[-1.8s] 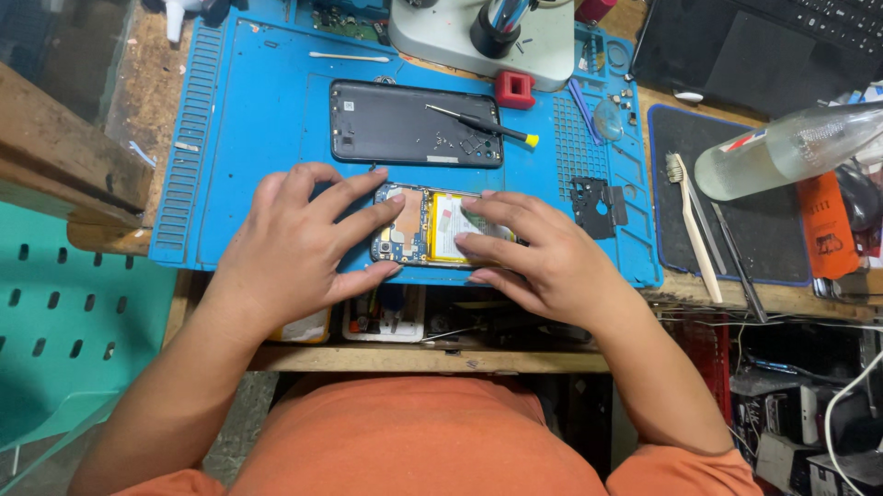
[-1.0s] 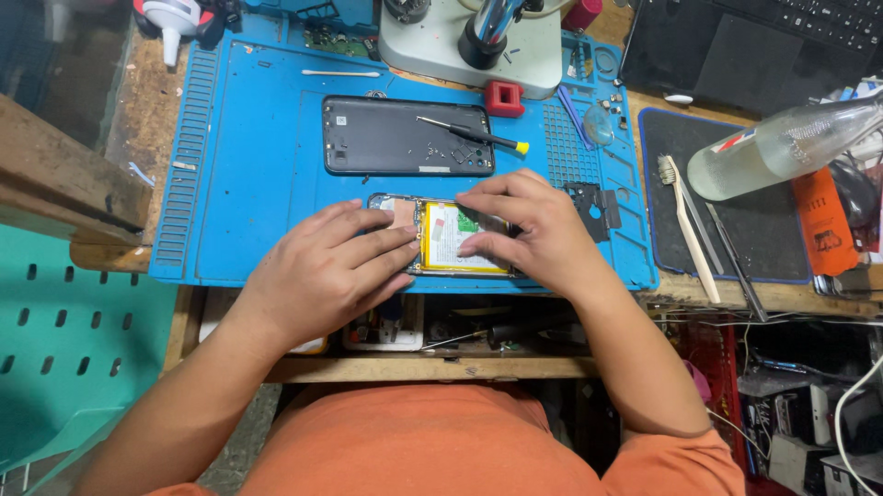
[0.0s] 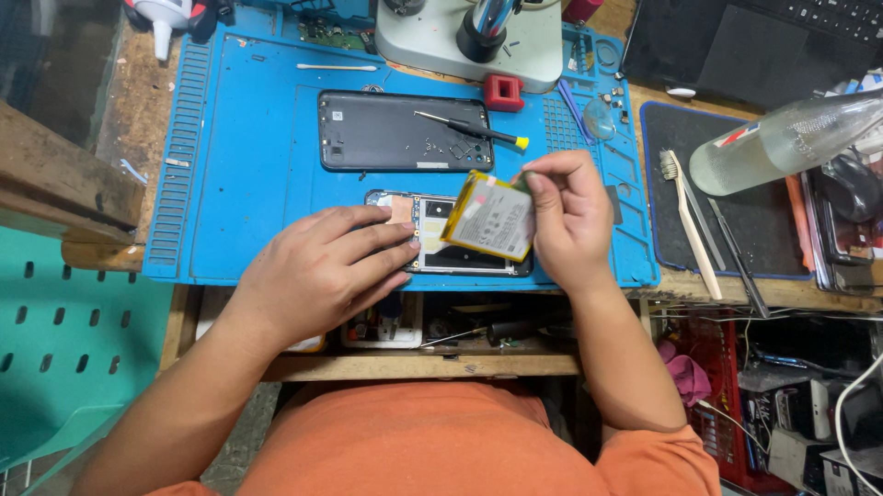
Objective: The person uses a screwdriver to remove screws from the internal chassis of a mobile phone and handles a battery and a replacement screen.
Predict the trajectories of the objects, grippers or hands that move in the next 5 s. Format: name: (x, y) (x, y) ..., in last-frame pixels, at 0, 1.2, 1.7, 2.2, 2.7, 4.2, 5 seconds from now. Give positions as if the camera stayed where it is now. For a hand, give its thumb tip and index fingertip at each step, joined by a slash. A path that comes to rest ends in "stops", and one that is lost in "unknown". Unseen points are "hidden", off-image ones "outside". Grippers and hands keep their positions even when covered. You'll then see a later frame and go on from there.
yellow-edged phone battery: (491, 216) (643, 192) (651, 191) stops
open phone chassis with circuit board: (447, 236) (450, 243) (448, 247) (449, 247) (449, 258) (454, 240) (457, 241)
black replacement phone screen: hidden hidden hidden hidden outside outside (725, 275)
left hand: (403, 276)/(411, 246) (408, 289)/(401, 195) (409, 299)/(397, 196) (404, 306)/(396, 193) (405, 309)/(402, 198) (412, 294)/(403, 186) (435, 337)/(441, 249)
right hand: (533, 179)/(533, 172) (671, 186)/(672, 167) (717, 145)/(723, 135) (726, 169)/(759, 140) (709, 127)/(720, 105) outside (784, 215)/(834, 189)

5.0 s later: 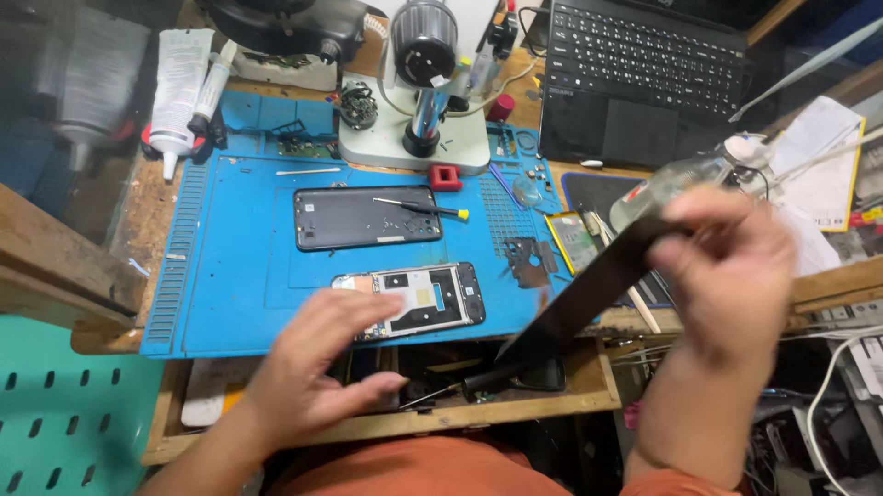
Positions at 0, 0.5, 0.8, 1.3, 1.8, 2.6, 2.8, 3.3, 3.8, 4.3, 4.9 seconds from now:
black replacement phone screen: (586, 293) (479, 419) (483, 422) (482, 420) (477, 419) (470, 408) stops
left hand: (395, 383)/(391, 305) (469, 474)/(498, 389) (472, 447)/(474, 449) (470, 446)/(466, 456) (466, 444)/(469, 451) (457, 428)/(477, 439) (459, 424)/(485, 430) (461, 423)/(491, 425) (461, 420)/(496, 420) (461, 423)/(495, 424) (458, 434)/(492, 432)
right hand: (652, 247)/(678, 223) (511, 407)/(524, 380) (518, 415)/(522, 389) (514, 406)/(519, 387) (509, 410)/(507, 381) (600, 340)/(590, 358) (554, 365)/(546, 336) (529, 376)/(525, 356) (527, 375)/(523, 357) (528, 381)/(524, 361) (529, 390)/(525, 373)

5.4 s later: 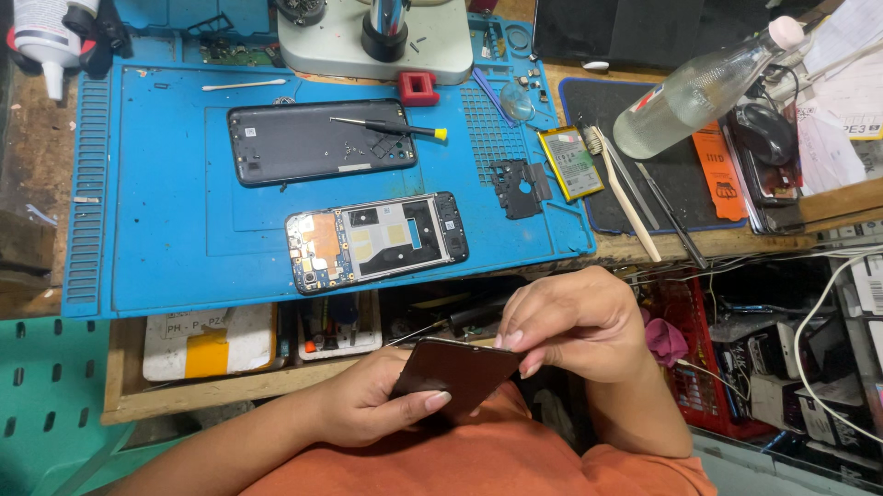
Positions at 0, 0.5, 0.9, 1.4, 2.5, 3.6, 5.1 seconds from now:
black replacement phone screen: (453, 376) (451, 370) (453, 368) (452, 366) (455, 368) (447, 356) (447, 355)
left hand: (442, 398)/(460, 412) (438, 392)/(465, 401) (438, 389)/(466, 398) (440, 387)/(471, 391) (441, 389)/(467, 400) (439, 375)/(471, 380) (438, 375)/(472, 376)
right hand: (522, 369)/(521, 345) (522, 364)/(495, 333) (534, 365)/(502, 331) (530, 360)/(505, 331) (534, 363)/(523, 337) (525, 331)/(491, 297) (522, 328)/(491, 306)

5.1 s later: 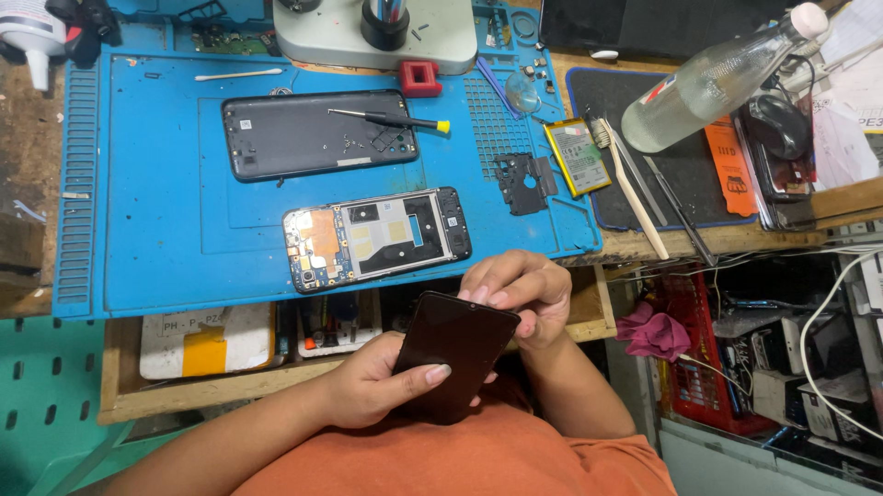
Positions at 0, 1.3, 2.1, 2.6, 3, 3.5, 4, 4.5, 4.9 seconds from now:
black replacement phone screen: (450, 354) (446, 349) (438, 334) (435, 332) (435, 335) (437, 334) (428, 336) (422, 325) (427, 324)
left hand: (441, 374)/(475, 375) (435, 365)/(475, 360) (438, 347)/(460, 350) (432, 340)/(463, 338) (432, 344)/(465, 340) (433, 348)/(464, 343) (425, 344)/(462, 336) (418, 334)/(453, 320) (424, 336)/(449, 320)
right hand: (527, 328)/(496, 305) (504, 287)/(503, 295) (482, 272)/(487, 264) (467, 261)/(483, 251) (466, 262)/(487, 257) (468, 260)/(483, 274) (513, 232)/(510, 233) (495, 310)/(482, 299) (471, 317)/(479, 314)

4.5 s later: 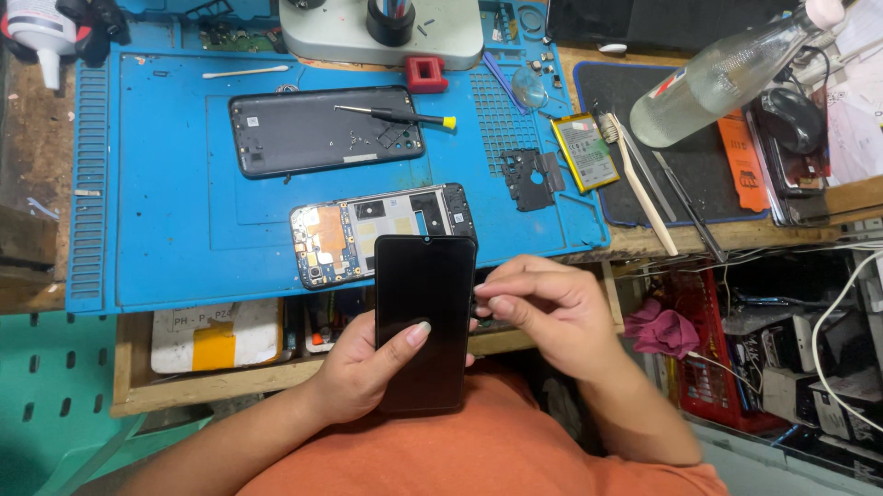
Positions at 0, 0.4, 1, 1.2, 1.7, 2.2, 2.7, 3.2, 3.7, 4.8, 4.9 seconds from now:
open phone chassis with circuit board: (382, 231) (382, 231) (382, 231) (382, 231) (382, 231) (382, 231) (382, 231) (382, 231) (372, 238) (416, 322) (417, 321)
black replacement phone screen: (424, 322) (429, 322) (433, 323) (433, 321) (430, 320) (434, 320) (419, 307) (453, 299) (497, 290) (572, 271) (574, 258)
left hand: (420, 332)/(455, 317) (426, 334)/(451, 317) (427, 333)/(453, 315) (427, 330)/(450, 310) (426, 328)/(451, 308) (429, 328)/(454, 308) (416, 316)/(444, 289) (470, 370)/(468, 273) (374, 282)/(332, 173) (343, 334)/(375, 321) (347, 337)/(372, 329)
right hand: (497, 307)/(484, 296) (473, 315)/(481, 312) (483, 310)/(477, 314) (483, 308)/(482, 316) (494, 306)/(489, 311) (509, 285)/(501, 288) (511, 302)/(504, 282) (449, 392)/(477, 265) (513, 359)/(522, 254) (565, 338)/(575, 235) (566, 340)/(575, 232)

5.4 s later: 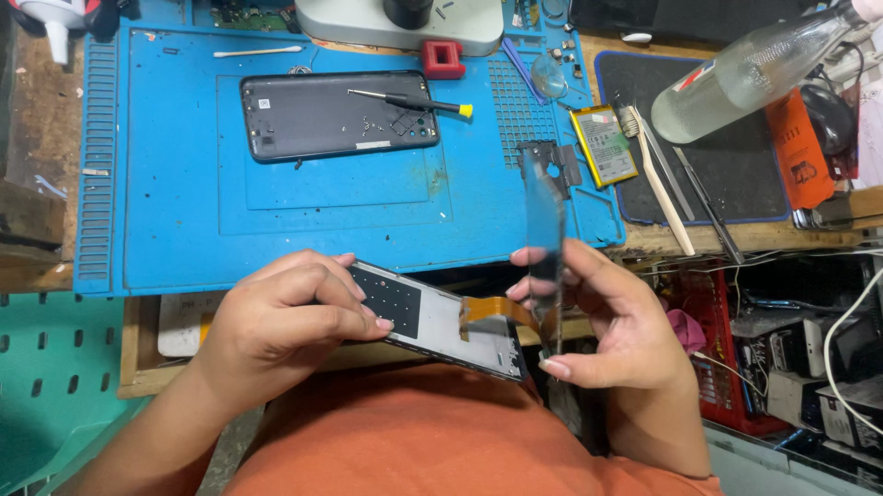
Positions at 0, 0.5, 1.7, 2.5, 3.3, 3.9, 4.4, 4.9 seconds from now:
open phone chassis with circuit board: (425, 318) (422, 321) (416, 344) (414, 353) (414, 379) (418, 372) (429, 363) (438, 361)
black replacement phone screen: (545, 258) (516, 308) (440, 303) (433, 306) (433, 336) (430, 331) (437, 319) (443, 319)
left hand: (372, 343)/(377, 329) (378, 357)/(376, 344) (398, 349)/(402, 343) (401, 350)/(401, 353) (375, 347)/(369, 336) (378, 341)/(386, 333) (364, 333)/(361, 325) (373, 338)/(364, 333)
right hand: (554, 368)/(542, 242) (564, 396)/(518, 283) (516, 377)/(463, 301) (511, 384)/(457, 306) (496, 409)/(446, 334) (492, 403)/(438, 327) (508, 353)/(509, 318) (507, 341)/(515, 317)

